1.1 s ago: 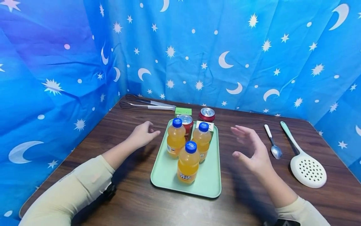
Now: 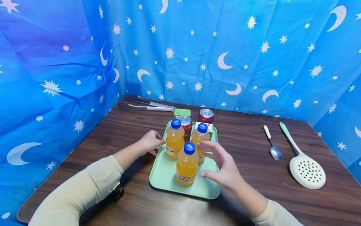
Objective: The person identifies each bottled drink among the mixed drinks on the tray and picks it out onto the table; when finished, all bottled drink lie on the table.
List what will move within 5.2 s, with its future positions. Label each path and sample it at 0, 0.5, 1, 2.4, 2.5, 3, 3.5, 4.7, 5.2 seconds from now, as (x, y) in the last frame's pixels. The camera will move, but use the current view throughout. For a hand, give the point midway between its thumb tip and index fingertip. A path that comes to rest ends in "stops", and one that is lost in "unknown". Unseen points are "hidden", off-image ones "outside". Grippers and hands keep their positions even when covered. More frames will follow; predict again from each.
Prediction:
orange soda bottle with blue cap: (187, 164) (187, 164) (187, 165) (190, 165) (191, 166) (198, 168) (210, 166) (237, 142) (241, 128)
right hand: (202, 156) (194, 156) (188, 157) (191, 159) (191, 160) (199, 160) (211, 159) (240, 135) (245, 121)

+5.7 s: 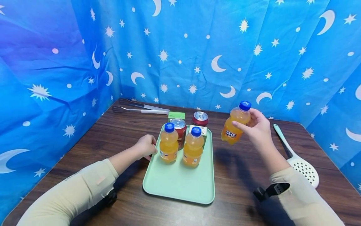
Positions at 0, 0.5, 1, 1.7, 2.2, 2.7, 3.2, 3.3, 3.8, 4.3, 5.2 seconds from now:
orange soda bottle with blue cap: (236, 123) (234, 126) (233, 128) (232, 130) stops
right hand: (240, 115) (237, 117) (236, 120) (233, 122) (234, 123) (235, 123) (248, 128) (249, 129) (252, 138) (245, 143) (222, 141)

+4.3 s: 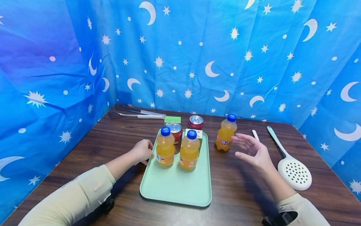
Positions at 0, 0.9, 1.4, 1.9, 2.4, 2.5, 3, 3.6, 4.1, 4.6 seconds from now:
right hand: (239, 144) (216, 143) (206, 143) (200, 143) (196, 141) (196, 142) (192, 141) stops

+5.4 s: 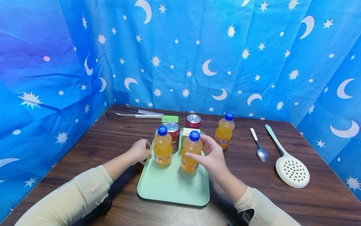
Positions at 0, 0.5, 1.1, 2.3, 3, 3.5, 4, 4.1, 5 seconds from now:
orange soda bottle with blue cap: (191, 153) (197, 154) (208, 151) (227, 150) stops
right hand: (194, 143) (199, 145) (211, 143) (232, 141) (233, 142) (231, 142) (231, 142) (231, 141) (233, 144)

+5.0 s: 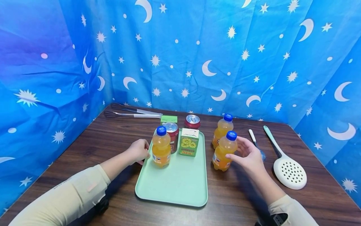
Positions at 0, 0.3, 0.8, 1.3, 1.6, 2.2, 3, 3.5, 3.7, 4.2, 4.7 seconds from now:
right hand: (232, 144) (237, 146) (244, 150) (247, 153) (246, 156) (241, 159) (230, 162) (223, 159) (219, 158) (210, 154) (201, 149)

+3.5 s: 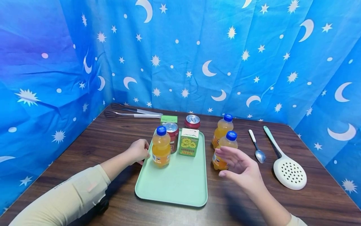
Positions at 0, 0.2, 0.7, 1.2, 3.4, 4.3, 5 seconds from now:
right hand: (223, 160) (219, 158) (210, 154) (201, 149) (173, 138) (165, 138) (163, 138)

